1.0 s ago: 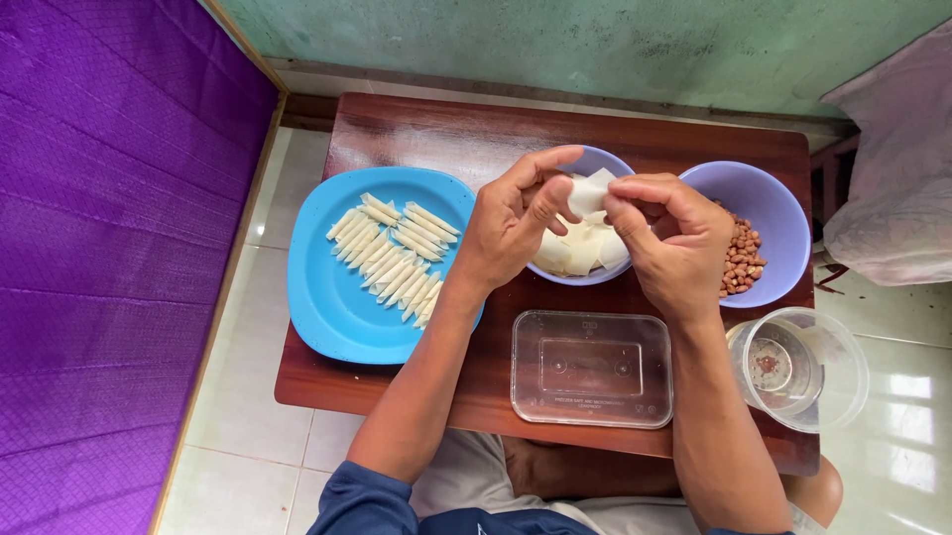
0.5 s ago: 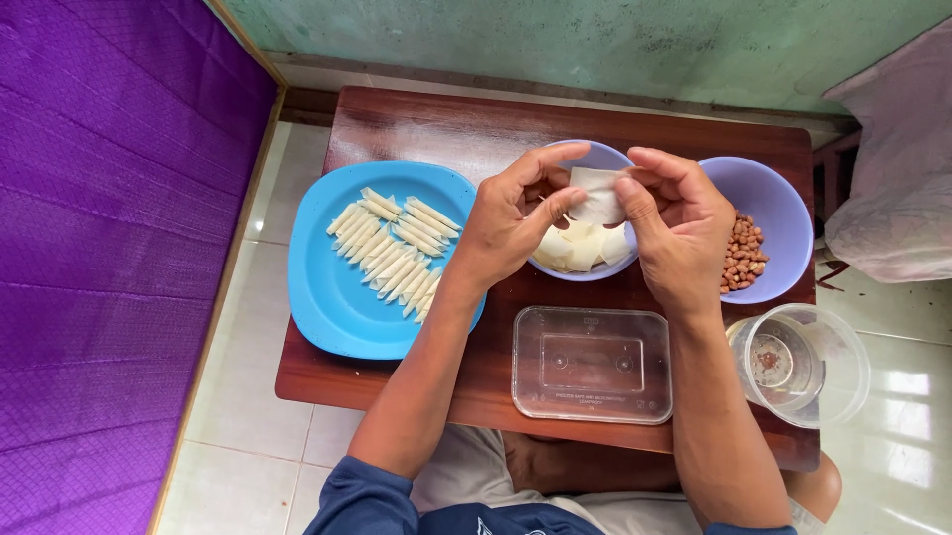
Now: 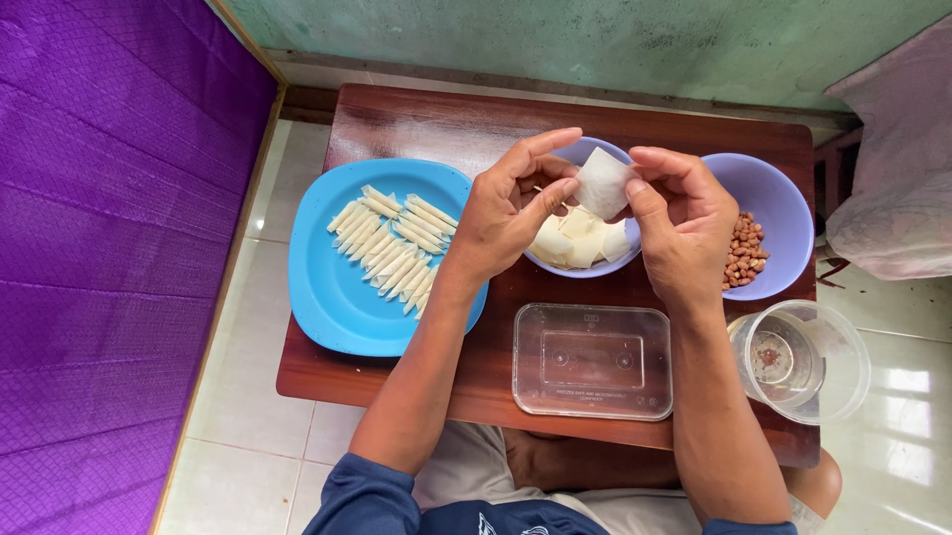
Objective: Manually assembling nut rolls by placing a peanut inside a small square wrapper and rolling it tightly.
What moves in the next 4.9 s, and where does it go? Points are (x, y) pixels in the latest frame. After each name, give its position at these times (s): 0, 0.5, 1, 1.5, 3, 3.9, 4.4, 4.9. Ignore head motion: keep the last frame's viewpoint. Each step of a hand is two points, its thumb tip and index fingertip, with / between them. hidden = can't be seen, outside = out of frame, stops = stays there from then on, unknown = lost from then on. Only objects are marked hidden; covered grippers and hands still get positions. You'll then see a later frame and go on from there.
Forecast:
small white square wrapper: (602, 183) (603, 190) (585, 197) (600, 185) (592, 199) (588, 204) (586, 206) (621, 269)
left hand: (575, 185)/(574, 131) (580, 192)/(577, 149) (569, 179)/(583, 165) (564, 173)/(584, 162) (583, 200)/(589, 172) (550, 158)/(553, 139) (563, 178)/(569, 168) (614, 249)/(625, 245)
right hand: (633, 176)/(638, 151) (619, 188)/(631, 158) (601, 206)/(600, 179) (655, 179)/(611, 173) (623, 191)/(611, 184) (610, 194)/(607, 169) (605, 226)/(598, 193) (643, 262)/(647, 233)

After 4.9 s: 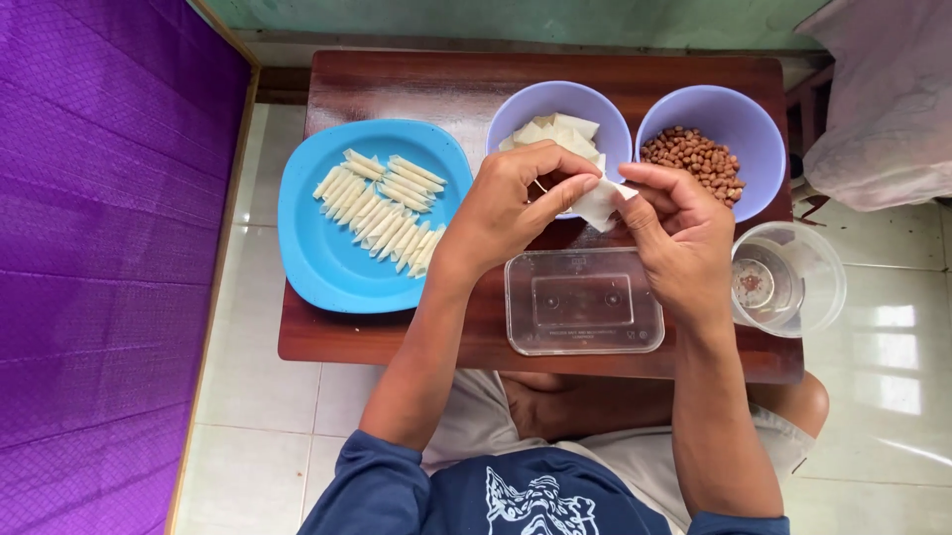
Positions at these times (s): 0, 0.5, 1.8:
small white square wrapper: (601, 201) (629, 234) (635, 266)
left hand: (590, 178)/(601, 173) (612, 247)/(625, 233) (631, 273)/(629, 223)
right hand: (622, 193)/(624, 165) (654, 236)/(642, 230) (649, 268)/(657, 266)

